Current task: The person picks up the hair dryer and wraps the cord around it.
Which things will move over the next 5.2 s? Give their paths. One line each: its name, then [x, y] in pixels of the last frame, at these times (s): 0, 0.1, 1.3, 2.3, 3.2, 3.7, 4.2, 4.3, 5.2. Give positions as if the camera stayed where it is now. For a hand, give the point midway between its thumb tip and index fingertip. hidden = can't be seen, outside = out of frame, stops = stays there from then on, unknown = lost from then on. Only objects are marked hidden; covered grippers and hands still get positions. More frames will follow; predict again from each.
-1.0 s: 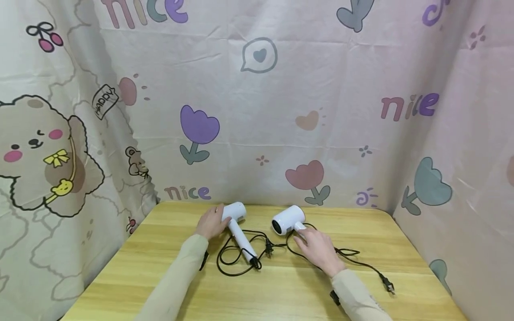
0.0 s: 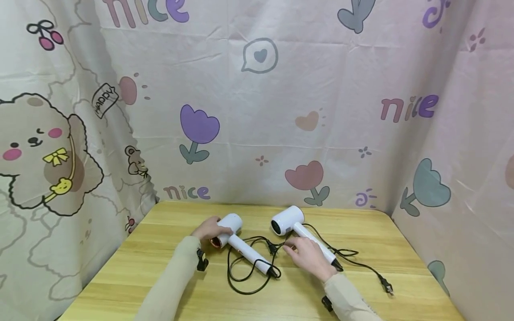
white hair dryer with orange ring and black cord: [238, 243] [238, 242] [244, 218] [241, 229] [244, 213] [247, 216] [249, 219] [249, 219] [240, 231]
left hand: [221, 231] [221, 231] [223, 207] [221, 214] [219, 208] [222, 214] [224, 217] [224, 218] [219, 217]
right hand: [280, 248] [279, 248] [277, 222] [276, 247] [285, 208] [286, 213] [285, 220] [284, 220] [279, 235]

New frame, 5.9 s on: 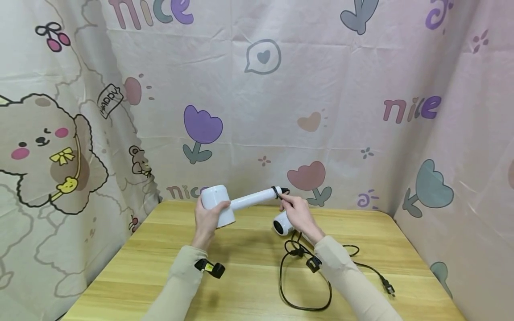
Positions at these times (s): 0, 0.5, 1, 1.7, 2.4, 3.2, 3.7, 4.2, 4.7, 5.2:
white hair dryer with orange ring and black cord: [239, 203] [239, 202] [238, 201] [242, 200] [244, 209] [246, 211] [245, 205] [241, 204] [240, 202] [240, 198]
left hand: [211, 198] [211, 198] [211, 195] [215, 195] [219, 199] [225, 199] [220, 195] [216, 195] stops
right hand: [276, 197] [277, 197] [279, 199] [285, 205] [290, 197] [279, 201] [280, 196] [280, 196] [281, 203] [286, 209]

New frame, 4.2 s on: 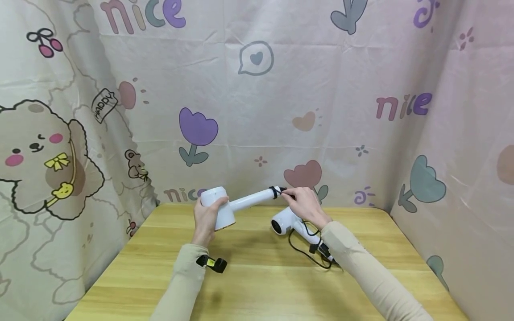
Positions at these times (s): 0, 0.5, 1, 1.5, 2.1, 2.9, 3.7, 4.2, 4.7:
white hair dryer with orange ring and black cord: [238, 204] [237, 202] [236, 199] [246, 208] [248, 219] [245, 215] [238, 208] [234, 200] [232, 197]
left hand: [213, 196] [208, 197] [209, 196] [221, 203] [226, 208] [223, 202] [212, 199] [205, 195] [203, 198]
right hand: [277, 195] [277, 202] [282, 208] [291, 207] [286, 203] [278, 206] [274, 204] [275, 200] [286, 208]

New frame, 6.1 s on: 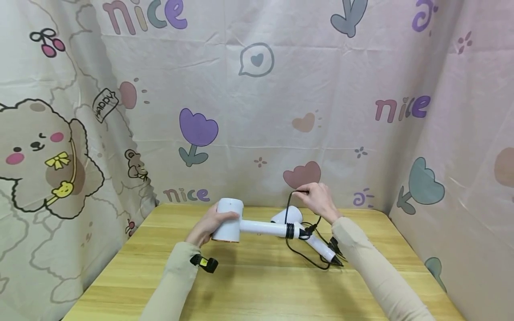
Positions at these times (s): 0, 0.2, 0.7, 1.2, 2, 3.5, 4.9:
white hair dryer with orange ring and black cord: [249, 226] [249, 223] [243, 213] [237, 201] [237, 196] [250, 224] [230, 197]
left hand: [229, 210] [228, 208] [220, 200] [208, 193] [208, 194] [231, 210] [203, 193]
right hand: [289, 194] [288, 194] [281, 207] [284, 207] [291, 217] [287, 193] [281, 216]

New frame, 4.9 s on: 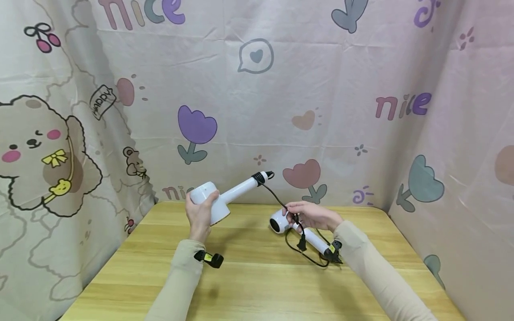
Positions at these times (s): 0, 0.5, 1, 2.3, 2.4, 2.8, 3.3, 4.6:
white hair dryer with orange ring and black cord: [230, 195] [227, 196] [225, 196] [228, 200] [233, 201] [242, 213] [241, 228] [241, 231]
left hand: [202, 191] [198, 192] [195, 193] [199, 196] [204, 198] [219, 210] [221, 215] [223, 216]
right hand: [281, 214] [285, 219] [277, 215] [286, 220] [287, 219] [285, 221] [276, 209] [274, 229]

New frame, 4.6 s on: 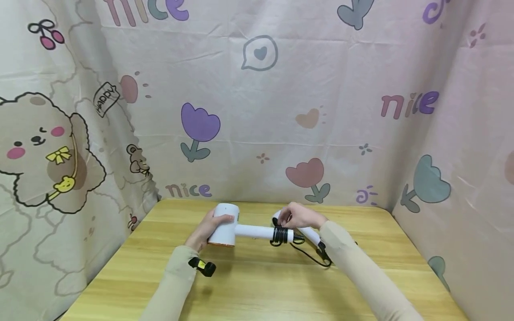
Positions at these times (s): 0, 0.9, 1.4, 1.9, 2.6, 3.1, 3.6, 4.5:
white hair dryer with orange ring and black cord: [243, 230] [231, 231] stops
left hand: [225, 214] [212, 216] [209, 217] [209, 218] [205, 219] [199, 210] [218, 214] [270, 214]
right hand: [277, 228] [250, 221] [249, 230] [246, 232] [247, 225] [250, 226] [268, 222] [315, 232]

